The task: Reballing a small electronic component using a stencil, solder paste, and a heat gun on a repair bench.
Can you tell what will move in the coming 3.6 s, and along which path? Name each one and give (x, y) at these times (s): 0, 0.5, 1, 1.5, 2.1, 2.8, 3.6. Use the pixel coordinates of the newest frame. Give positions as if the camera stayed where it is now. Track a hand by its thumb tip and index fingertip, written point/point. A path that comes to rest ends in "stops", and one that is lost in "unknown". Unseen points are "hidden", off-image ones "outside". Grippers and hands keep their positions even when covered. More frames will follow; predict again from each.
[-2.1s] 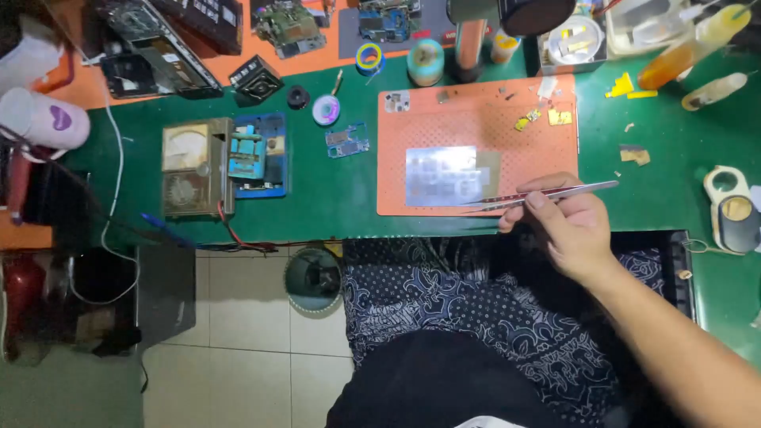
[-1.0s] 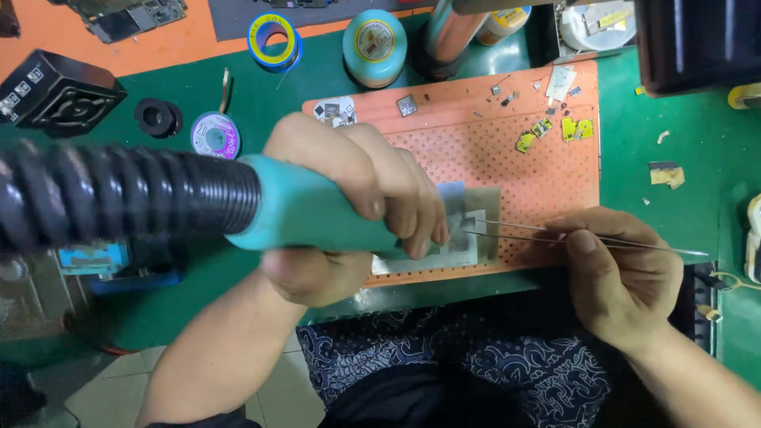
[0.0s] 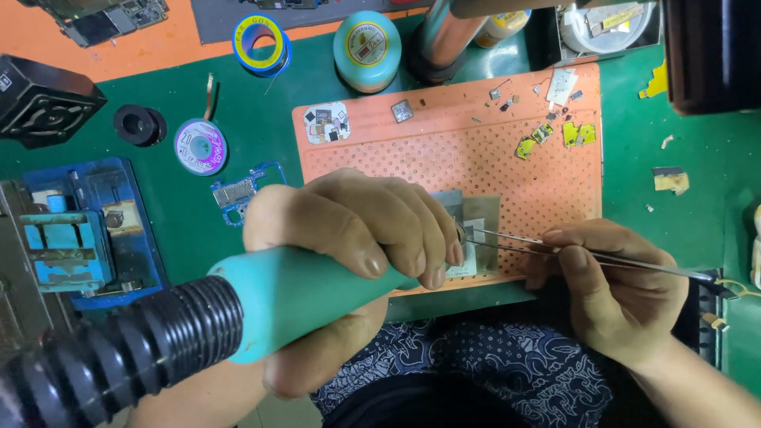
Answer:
teal hot air gun with black hose: (307, 295) (332, 315) (338, 316) (353, 312) (361, 301) (366, 292) (367, 292)
left hand: (277, 393)/(366, 264) (326, 410)/(384, 274) (336, 416)/(391, 274) (359, 403)/(400, 264) (374, 390)/(405, 257) (386, 375)/(413, 251) (389, 384)/(415, 247)

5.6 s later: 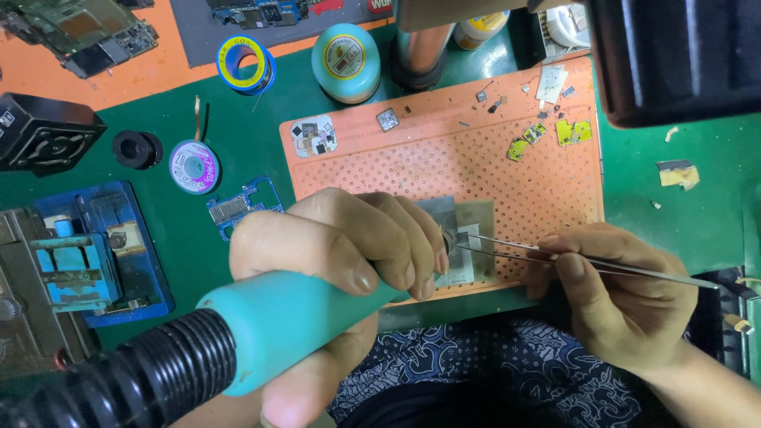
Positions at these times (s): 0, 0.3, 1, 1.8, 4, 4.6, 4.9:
teal hot air gun with black hose: (291, 321) (289, 322) (297, 344) (251, 372) hidden hidden hidden
silver and red tweezers: (589, 262) (588, 261) (586, 260) (590, 258) (702, 420) outside outside
left hand: (286, 417)/(348, 278) (286, 417)/(348, 278) outside/(361, 291) unknown
right hand: (569, 258)/(550, 246) (567, 257)/(549, 246) (564, 257)/(547, 244) (576, 255)/(555, 246) (661, 419)/(657, 403) (724, 239)/(754, 188) (696, 205)/(697, 181)

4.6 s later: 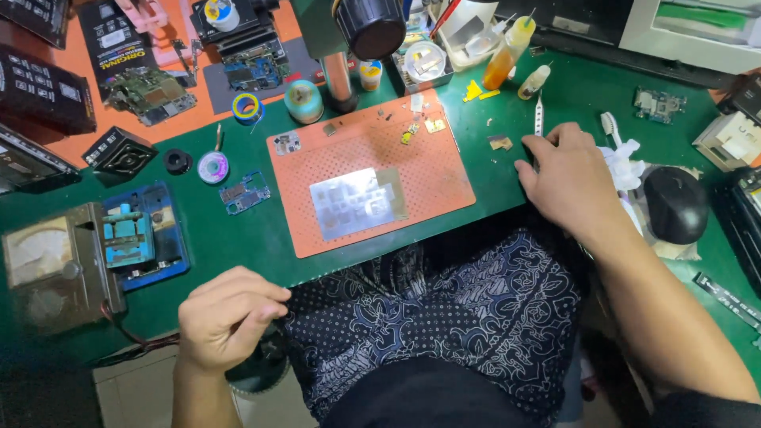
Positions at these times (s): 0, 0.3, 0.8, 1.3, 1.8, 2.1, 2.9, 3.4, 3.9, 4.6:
small razor blade with tape: (501, 143) (497, 142) (534, 129) (458, 161) (380, 194) (374, 192) (379, 196) (380, 196) hidden hidden
left hand: (274, 304)/(283, 311) (347, 206)/(317, 213) (358, 197)/(346, 183) (340, 176)/(344, 175) (342, 176)/(343, 173) (342, 179)/(344, 179) (341, 178)/(343, 181) (342, 177)/(343, 178) (350, 183)/(344, 178) (386, 188)/(379, 182)
right hand: (519, 165)/(526, 138) (501, 150)/(497, 138) (529, 133)/(528, 130) (397, 210)/(389, 199) (364, 202)/(364, 190) (358, 202)/(358, 186) (364, 204)/(364, 188) (365, 203)/(363, 188) (366, 189)/(360, 184) (631, 131)/(633, 141)

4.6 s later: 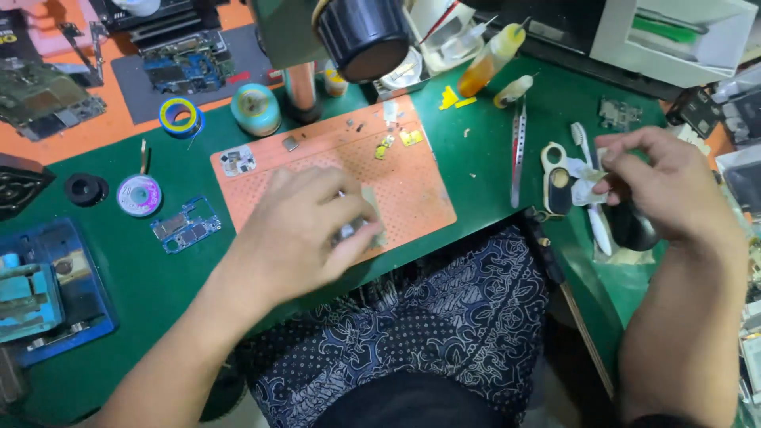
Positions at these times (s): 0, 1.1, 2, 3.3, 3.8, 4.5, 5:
silver and red tweezers: (518, 152) (518, 152) (518, 152) (518, 152) (520, 177) (546, 146) (581, 172)
small razor blade with tape: hidden (590, 204) (609, 216) hidden hidden hidden hidden
crumpled white tissue: (586, 182) (517, 194) (482, 183) (510, 124) (520, 138) stops
left hand: (373, 229)/(365, 223) (549, 205)/(530, 195) (519, 202)/(472, 197) (515, 172)/(539, 139) (364, 250)/(331, 300) (155, 180)/(91, 149) (265, 116)/(257, 138)
right hand: (609, 150)/(611, 161) (590, 205)/(587, 200) (608, 222)/(592, 211) (601, 156)/(590, 144) (538, 153)/(548, 168) (548, 177)/(545, 153) (582, 183)/(581, 149)

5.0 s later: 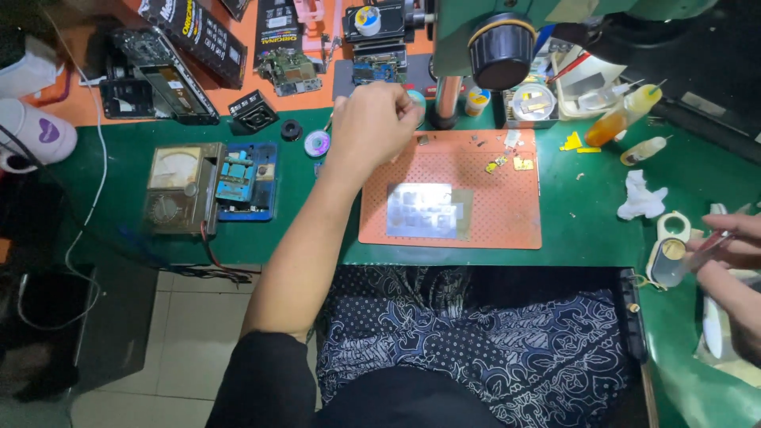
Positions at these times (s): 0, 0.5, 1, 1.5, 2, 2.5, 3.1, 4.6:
silver and red tweezers: (704, 252) outside (680, 301) (733, 288) (738, 288) (714, 299) (703, 290) (657, 295)
small white flip-lid paste jar: (367, 20) (372, 22) (508, 277) (533, 313) (534, 319) (530, 317) (527, 318) (501, 294)
left hand: (412, 104)/(401, 118) (381, 25)/(370, 4) (497, 282)/(505, 255) (515, 312)/(538, 295) (511, 315)/(546, 307) (506, 308)/(543, 309) (508, 340)/(532, 299) (514, 325)/(491, 270)
right hand: (695, 257)/(707, 223) (730, 252)/(725, 232) (550, 318)/(555, 259) (603, 291)/(567, 271) (608, 294)/(571, 280) (591, 316)/(565, 286) (599, 310)/(570, 291) (583, 328)/(596, 303)

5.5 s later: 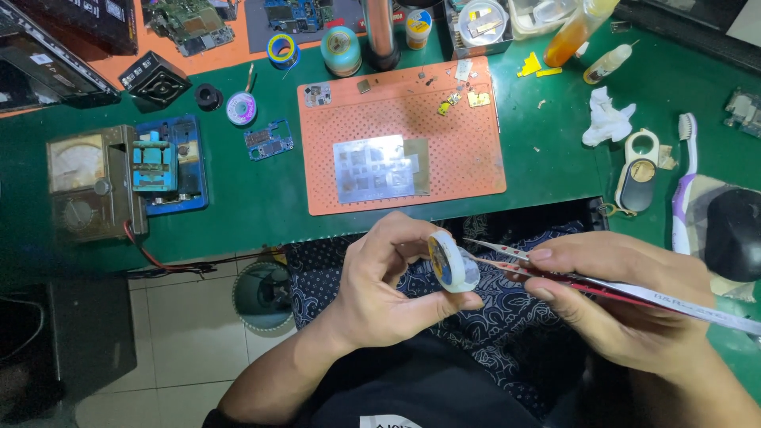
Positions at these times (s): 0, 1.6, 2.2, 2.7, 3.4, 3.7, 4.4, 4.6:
silver and red tweezers: (612, 285) (536, 215) (448, 202) (443, 199) (473, 207) (473, 210) (470, 208) (462, 208)
right hand: (533, 287)/(545, 260) (518, 215)/(520, 198) (439, 215)/(434, 197) (437, 212)/(429, 192) (458, 217)/(461, 201) (459, 218)/(461, 204) (457, 217)/(460, 203) (449, 222)/(449, 203)

